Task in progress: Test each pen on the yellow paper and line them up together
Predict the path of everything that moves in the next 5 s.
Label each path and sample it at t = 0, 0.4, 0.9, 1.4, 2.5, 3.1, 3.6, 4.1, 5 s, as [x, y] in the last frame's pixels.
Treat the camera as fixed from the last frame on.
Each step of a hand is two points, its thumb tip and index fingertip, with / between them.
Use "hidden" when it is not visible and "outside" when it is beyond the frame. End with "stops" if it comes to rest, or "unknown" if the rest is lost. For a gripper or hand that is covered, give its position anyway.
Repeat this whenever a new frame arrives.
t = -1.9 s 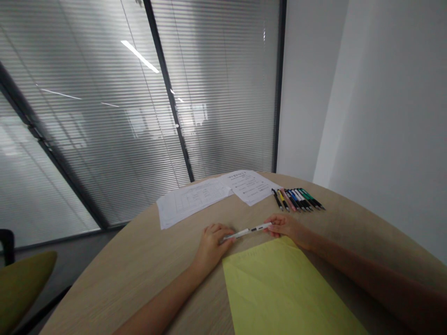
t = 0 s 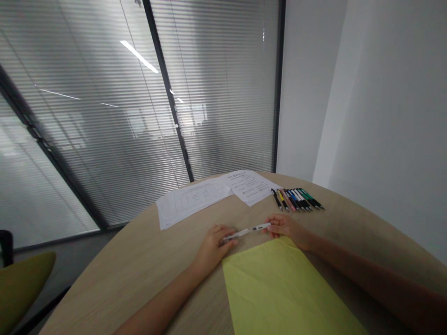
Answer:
white pen: [247, 232] [257, 217] [246, 217] [246, 228] [246, 235] stops
left hand: [237, 240]/[238, 235] [230, 241]/[233, 235] [226, 230]/[228, 227] [228, 235]/[233, 229] [235, 241]/[239, 239] [232, 240]/[236, 236] stops
right hand: [267, 229]/[266, 226] [271, 218]/[270, 217] [273, 217]/[272, 216] [268, 224]/[268, 223] [265, 233]/[264, 231] [265, 228]/[262, 225] [265, 227]/[266, 234] [264, 227]/[269, 238] [263, 235]/[264, 231]

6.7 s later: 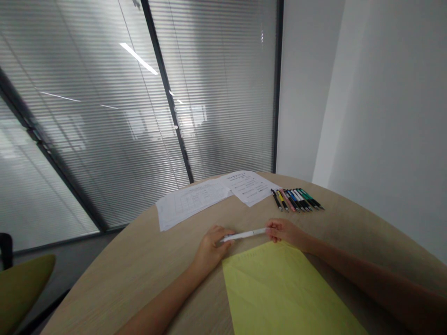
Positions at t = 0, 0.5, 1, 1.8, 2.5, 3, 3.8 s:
white pen: [244, 234] [245, 234] [245, 237] [278, 242] [297, 214] [290, 233] [275, 271]
left hand: [234, 240]/[237, 237] [234, 240]/[237, 237] [236, 242]/[238, 239] [253, 269]/[249, 235] [279, 329]/[286, 282] [285, 334]/[278, 283] [293, 325]/[270, 326]
right hand: [264, 231]/[270, 236] [264, 231]/[264, 229] [264, 229]/[267, 232] [269, 224]/[271, 228] [266, 218]/[270, 226] unknown

